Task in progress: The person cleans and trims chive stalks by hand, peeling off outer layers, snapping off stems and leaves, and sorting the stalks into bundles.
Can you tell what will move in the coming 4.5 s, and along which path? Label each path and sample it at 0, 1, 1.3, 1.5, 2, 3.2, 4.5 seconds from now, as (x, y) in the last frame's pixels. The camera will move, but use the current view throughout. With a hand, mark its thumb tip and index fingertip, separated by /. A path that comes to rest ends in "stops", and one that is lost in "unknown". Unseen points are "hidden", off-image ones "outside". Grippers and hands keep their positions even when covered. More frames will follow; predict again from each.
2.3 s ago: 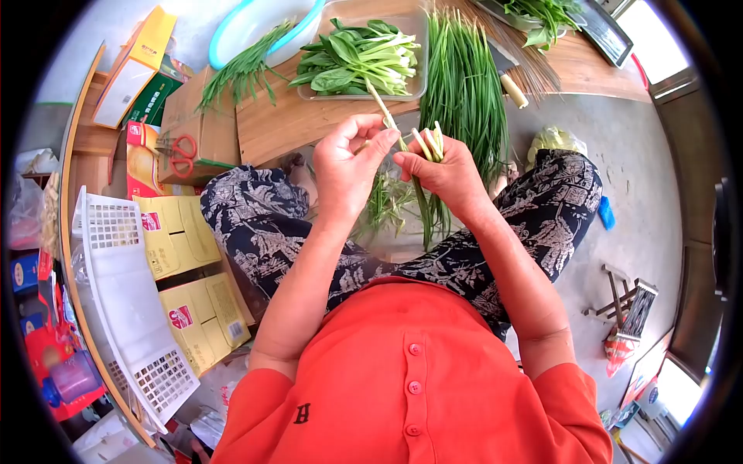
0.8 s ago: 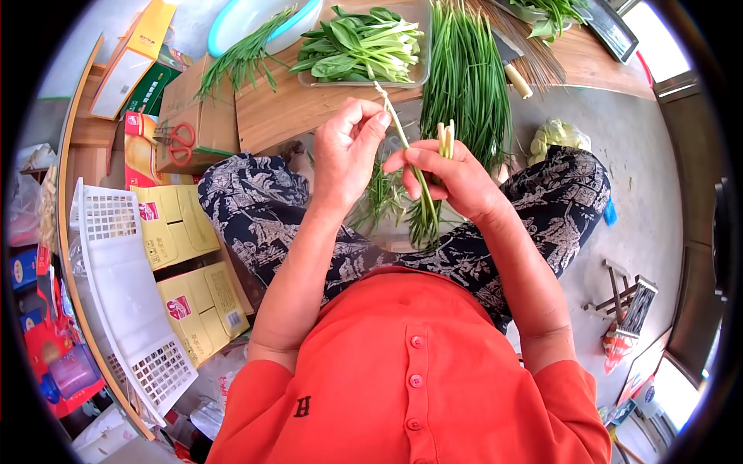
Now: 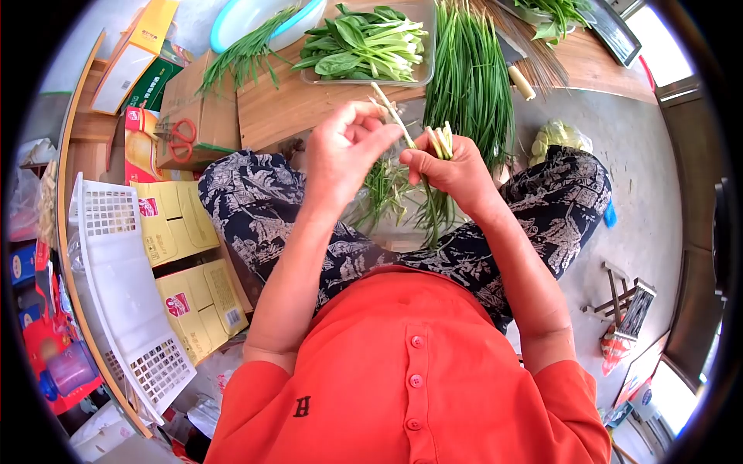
bunch of peeled chives: (437, 191) (430, 192) (429, 189) (430, 190) (428, 192) (455, 161) (482, 122)
left hand: (392, 131)/(383, 121) (376, 116)/(367, 103) (358, 101)/(355, 113) (365, 106)/(357, 118) (371, 107)/(375, 119) (428, 134)/(425, 103) (493, 143)/(483, 116)
right hand: (405, 154)/(408, 162) (402, 156)/(409, 165) (401, 160)/(408, 164) (403, 156)/(412, 161) (403, 161)/(415, 167) (440, 111)/(427, 133) (494, 46)/(482, 57)

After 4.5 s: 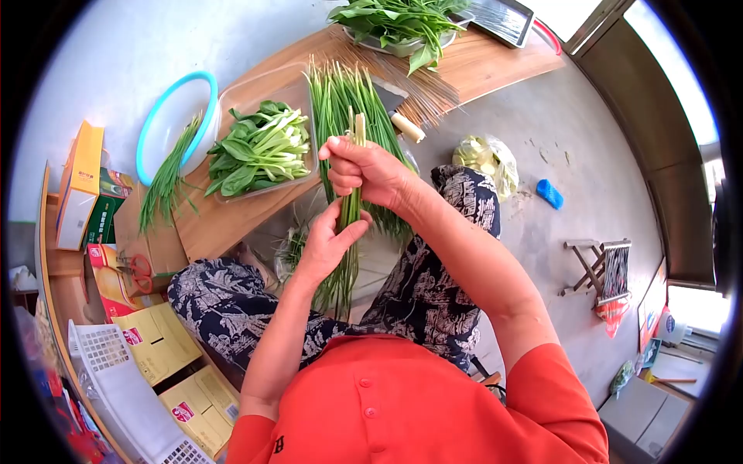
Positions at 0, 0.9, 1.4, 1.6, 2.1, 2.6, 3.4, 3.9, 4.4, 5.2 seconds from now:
bunch of peeled chives: (349, 215) (379, 167) (360, 174) (364, 165) (304, 237) (318, 201) (346, 170) (344, 170) (355, 165) (351, 179)
left hand: (368, 226)/(359, 198) (383, 315)/(375, 329) (379, 313)/(375, 322) (379, 313)/(377, 318) (331, 269)/(310, 232) (275, 233)/(300, 224) (286, 217)/(301, 219) (296, 223)/(307, 234) (231, 211)/(246, 210) (296, 225)/(317, 237)
right hand: (334, 138)/(326, 157) (384, 85)/(375, 99) (369, 87)/(359, 100) (373, 89)/(357, 100) (282, 118)/(266, 145) (338, 96)/(335, 110) (386, 84)/(381, 93) (387, 80)/(380, 90) (400, 75)/(396, 81) unknown

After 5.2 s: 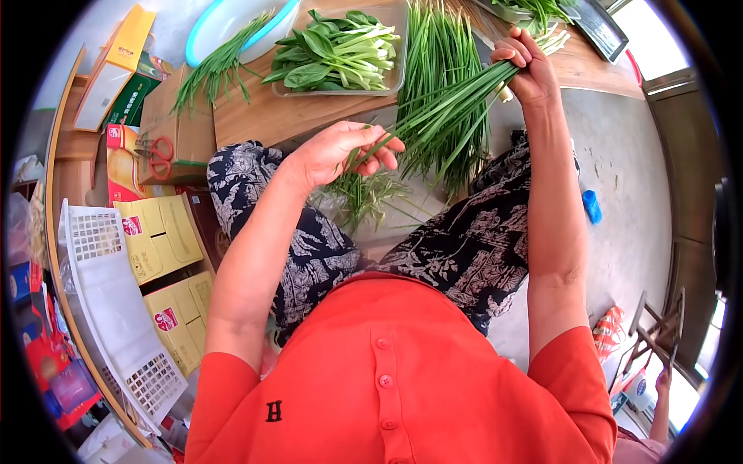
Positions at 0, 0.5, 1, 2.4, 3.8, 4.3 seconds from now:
bunch of peeled chives: (457, 101) (457, 105) (458, 108) (457, 113) (471, 102) (464, 115)
left hand: (381, 128)/(397, 149) (397, 131)/(405, 148) (375, 143)/(389, 163) (409, 127)/(418, 141) (315, 167)/(326, 177) (309, 154)/(303, 151)

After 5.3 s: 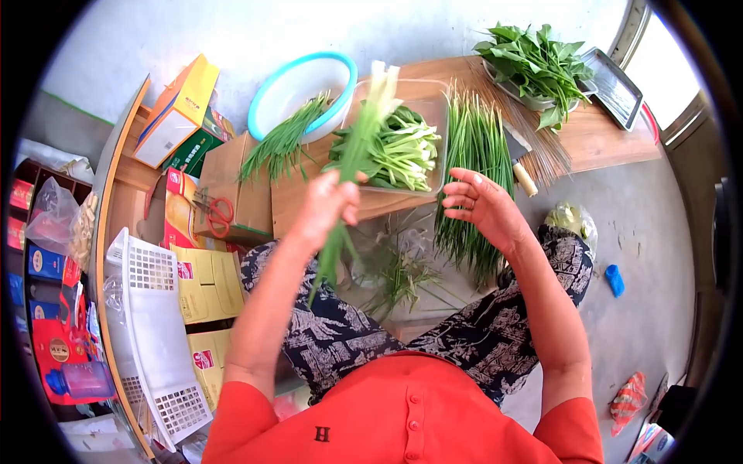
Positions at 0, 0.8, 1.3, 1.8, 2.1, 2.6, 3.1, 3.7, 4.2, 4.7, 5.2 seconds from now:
bunch of peeled chives: (351, 165) (294, 130) (283, 137) stops
bunch of unpeeled chives: hidden hidden hidden hidden (511, 161) (501, 148) (391, 264) (387, 262) (314, 270) (381, 271) (377, 263)
thin chive stalk: hidden hidden hidden hidden hidden hidden hidden (407, 226) (413, 225) (390, 247) (404, 242)
left hand: (356, 188)/(362, 179) (297, 117)/(287, 97) (301, 208)/(302, 195) (337, 211)/(342, 203) (340, 214)/(344, 206) (345, 213)/(347, 207) (377, 214)/(398, 225) (381, 222)/(397, 228) (296, 234)/(310, 232) (379, 233)/(391, 237) (396, 233)/(397, 230)
right hand: (475, 177)/(453, 173) (485, 170)/(470, 171) (514, 144)/(516, 148) (482, 139)/(500, 143) (501, 134)/(506, 137) (485, 112)/(480, 127) (379, 246)/(375, 264) (414, 200)/(410, 208) (424, 198)/(422, 207) (396, 219)/(394, 224) (415, 199)/(416, 211)

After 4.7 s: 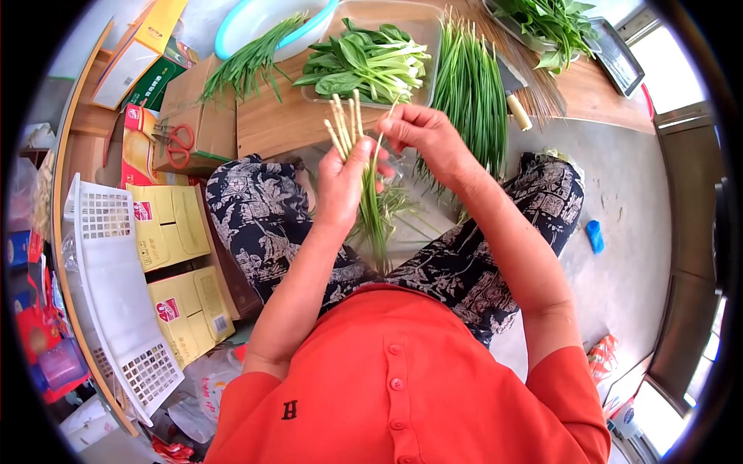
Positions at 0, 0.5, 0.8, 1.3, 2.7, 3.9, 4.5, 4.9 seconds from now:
bunch of unpeeled chives: (365, 186) (361, 175) (361, 172) (348, 164) (349, 179) (337, 174) (339, 177) (347, 178)
thin chive stalk: (377, 157) (394, 152) (390, 155) (390, 161) (394, 177) (393, 178) (398, 181) (400, 191)
left hand: (364, 139)/(377, 146) (387, 138)/(387, 137) (384, 131)/(383, 133) (368, 127)/(372, 128) (376, 142)/(374, 141) (358, 128)/(358, 126) (358, 138)/(361, 146) (368, 143)/(369, 140)
right hand: (386, 123)/(383, 130) (410, 103)/(409, 116) (392, 121)/(393, 135) (380, 151)/(388, 160) (382, 156)/(385, 166) (383, 163)/(386, 171) (387, 159)/(381, 177) (383, 160)/(378, 174)

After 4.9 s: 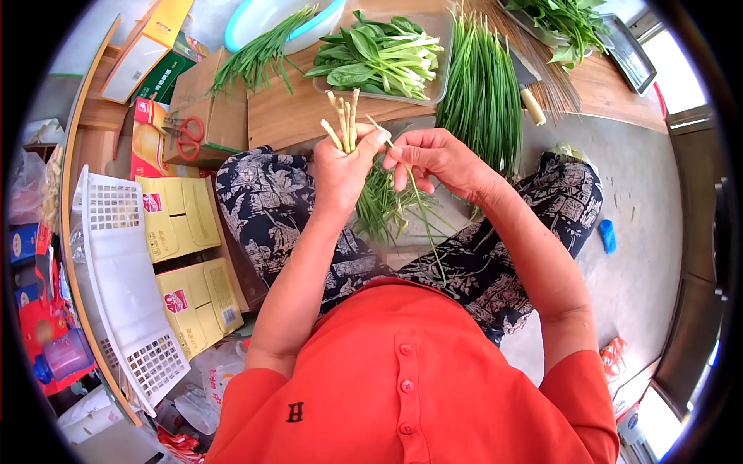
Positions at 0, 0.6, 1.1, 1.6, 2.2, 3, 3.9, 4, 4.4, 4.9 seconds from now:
bunch of unpeeled chives: (359, 169) (362, 188) (328, 189) (374, 189) (361, 177) (352, 160) (360, 176) (357, 174) (314, 167) (338, 169)
thin chive stalk: (413, 183) (404, 155) hidden hidden hidden hidden hidden hidden hidden hidden
thick leafy chive stalk: hidden hidden hidden hidden (415, 171) (403, 161) (406, 163) (406, 166) (410, 170) (402, 171)
left hand: (381, 134)/(381, 130) (385, 145)/(390, 145) (353, 148)/(358, 147) (405, 157)/(404, 162) (388, 139)/(390, 146) (372, 119)/(374, 125) (384, 132)/(381, 130) (383, 132)/(377, 128) (319, 118)/(319, 118) (379, 139)/(369, 133)
right hand: (396, 151)/(391, 166) (416, 118)/(402, 125) (385, 154)/(383, 147) (383, 138)/(386, 147) (412, 105)/(416, 116) (393, 151)/(400, 151) (392, 143)/(400, 146) (391, 147)/(399, 151) (400, 157)/(402, 165) (392, 157)/(396, 165)

